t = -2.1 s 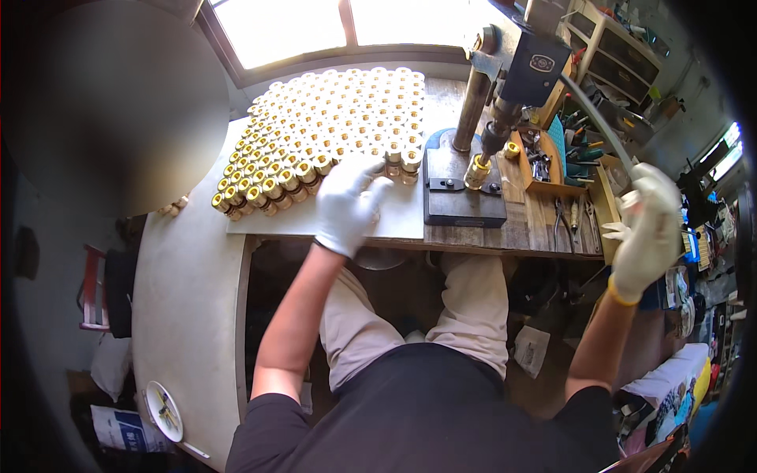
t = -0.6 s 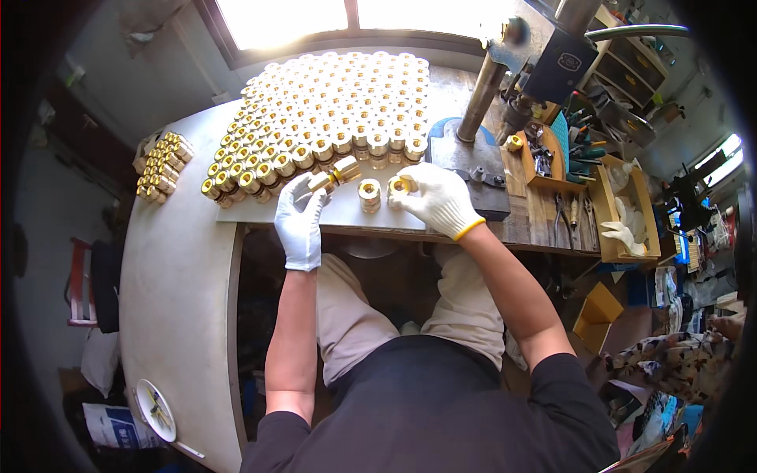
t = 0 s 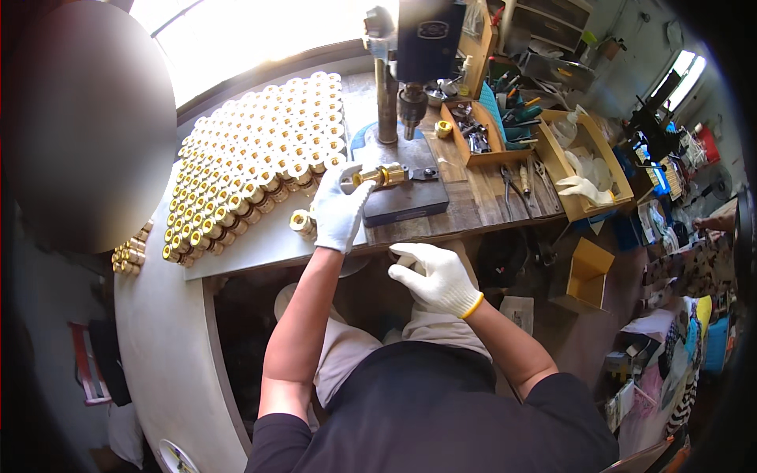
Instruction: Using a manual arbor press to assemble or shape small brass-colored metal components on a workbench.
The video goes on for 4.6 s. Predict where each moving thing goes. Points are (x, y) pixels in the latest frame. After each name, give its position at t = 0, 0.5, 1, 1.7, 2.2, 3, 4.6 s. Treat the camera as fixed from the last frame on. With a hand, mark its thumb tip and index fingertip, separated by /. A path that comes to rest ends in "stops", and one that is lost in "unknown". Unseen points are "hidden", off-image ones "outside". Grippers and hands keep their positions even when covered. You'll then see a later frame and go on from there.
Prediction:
metal arbor press lever: hidden hidden hidden (497, 90) (512, 101) outside hidden
brass fitting: (378, 177) (405, 161) (405, 161) (405, 161) (405, 161) (404, 160) hidden
brass fitting: hidden hidden hidden hidden hidden (258, 203) (357, 185)
left hand: (371, 183)/(359, 165) (404, 195)/(384, 160) (405, 307)/(404, 289) (599, 233)/(598, 191) (403, 228)/(396, 196) (268, 204)/(254, 188) (348, 198)/(333, 179)
right hand: (396, 272)/(398, 248) (438, 234)/(440, 214) unknown

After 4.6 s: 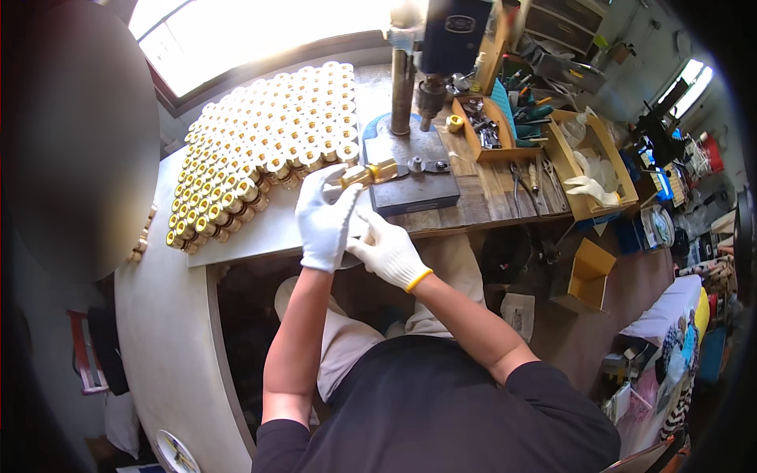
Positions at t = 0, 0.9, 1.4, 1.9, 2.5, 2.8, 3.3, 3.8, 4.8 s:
metal arbor press lever: hidden hidden hidden (560, 53) (505, 93) (514, 95) outside stops
brass fitting: (369, 175) (422, 152) (422, 152) (422, 152) (422, 152) (422, 152) (422, 152) (417, 152) (351, 208)
left hand: (358, 188)/(343, 168) (369, 186)/(364, 157) (361, 273)/(364, 262) (408, 282)/(411, 264) (583, 226)/(592, 182) (553, 278)/(572, 224) (348, 311)/(347, 293) (361, 317)/(360, 299) (356, 232)/(327, 190)
right hand: (350, 244)/(361, 213) (452, 210)/(456, 182) unknown

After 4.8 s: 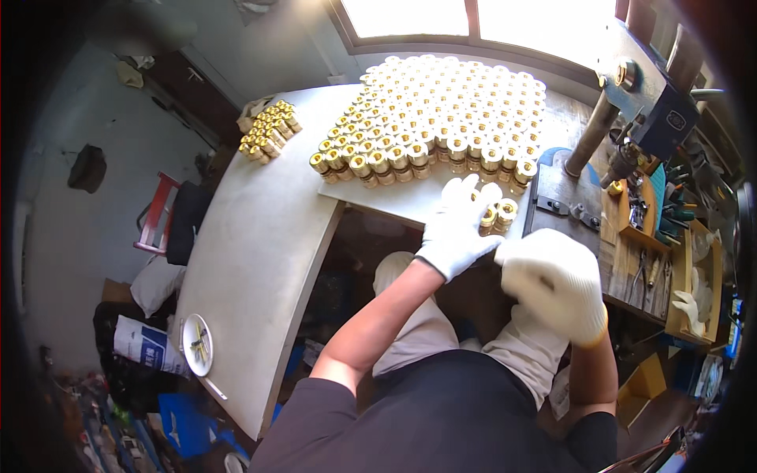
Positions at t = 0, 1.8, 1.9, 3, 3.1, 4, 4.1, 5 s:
brass fitting: hidden hidden hidden hidden hidden (508, 155) (500, 151) (467, 170)
left hand: (497, 239)/(491, 189) (319, 97)/(304, 98) (317, 94)/(303, 95) (312, 96)/(311, 85) (321, 106)/(321, 94) (495, 160)/(507, 144) (490, 155)/(504, 139) (452, 171)/(447, 154)
right hand: (512, 282)/(508, 260) (582, 284)/(583, 287) (583, 288)/(584, 292) (559, 266)/(563, 265) (557, 264)/(561, 264) (553, 253)/(554, 256) stops

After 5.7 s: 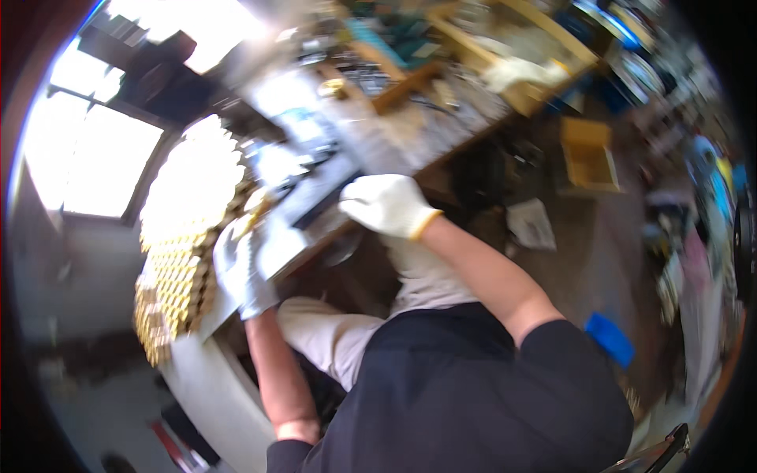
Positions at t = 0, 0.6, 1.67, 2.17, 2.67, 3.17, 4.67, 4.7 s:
brass fitting: (252, 213) (277, 170) (281, 163) (281, 163) (281, 163) (281, 163) (289, 183) (284, 197)
left hand: (245, 237)/(232, 225) (272, 169)/(254, 155) (361, 293)/(355, 277) (473, 161)/(451, 55) (456, 185)/(449, 124) (217, 281)/(207, 264) (241, 252)/(227, 249) (238, 254)/(225, 250)

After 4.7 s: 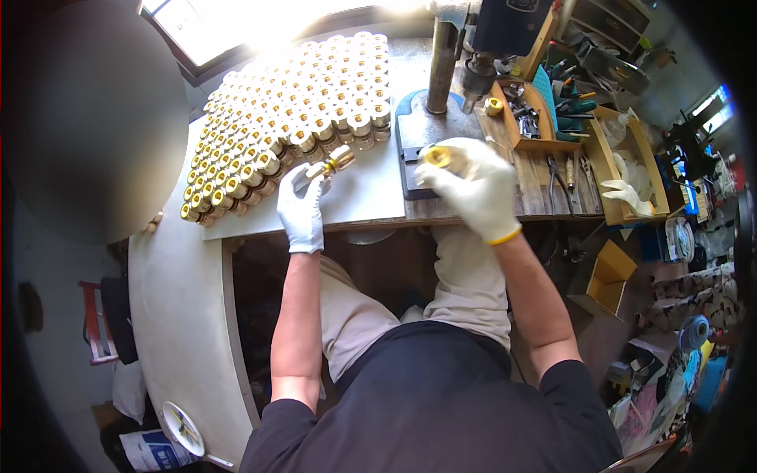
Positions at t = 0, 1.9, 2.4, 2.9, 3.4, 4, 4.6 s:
metal arbor press lever: hidden (624, 31) (569, 77) (557, 84) outside stops
brass fitting: (434, 161) (329, 192) stops
brass fitting: (330, 164) (456, 135) (456, 135) (456, 135) (456, 135) (459, 131) (400, 170)
brass fitting: hidden hidden hidden hidden (239, 186) (261, 201) (270, 206)
left hand: (319, 178)/(304, 165) (440, 279)/(442, 260) (654, 262)/(674, 214) (525, 274)/(538, 226) (268, 185)/(249, 172) (263, 209)/(245, 203) (265, 227)/(251, 216)
right hand: (426, 168)/(436, 152) (685, 57)/(687, 65) (595, 153)/(595, 123) (571, 139)/(571, 113) unknown

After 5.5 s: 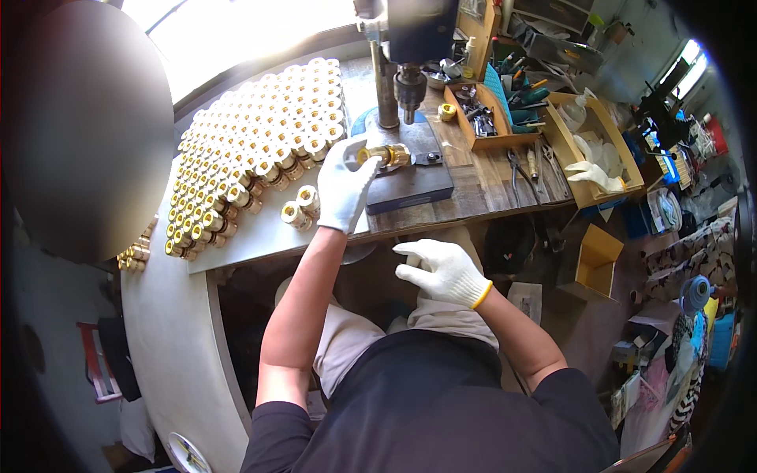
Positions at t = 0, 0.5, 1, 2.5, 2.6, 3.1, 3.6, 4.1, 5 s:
brass fitting: (384, 156) (402, 147) (402, 147) (402, 147) (402, 147) (408, 144) (410, 161) (321, 218) (306, 217)
brass fitting: hidden hidden hidden hidden hidden (272, 190) (281, 200) (261, 208) (391, 146)
left hand: (376, 160)/(360, 142) (396, 225)/(375, 189) (403, 287)/(398, 262) (278, 187)/(261, 173) (288, 171)/(265, 160) (279, 196)/(263, 185) (279, 212)/(264, 206) (257, 226)/(240, 217) (396, 144)/(380, 126)
right hand: (401, 273)/(398, 251) (474, 196)/(472, 172) outside unknown

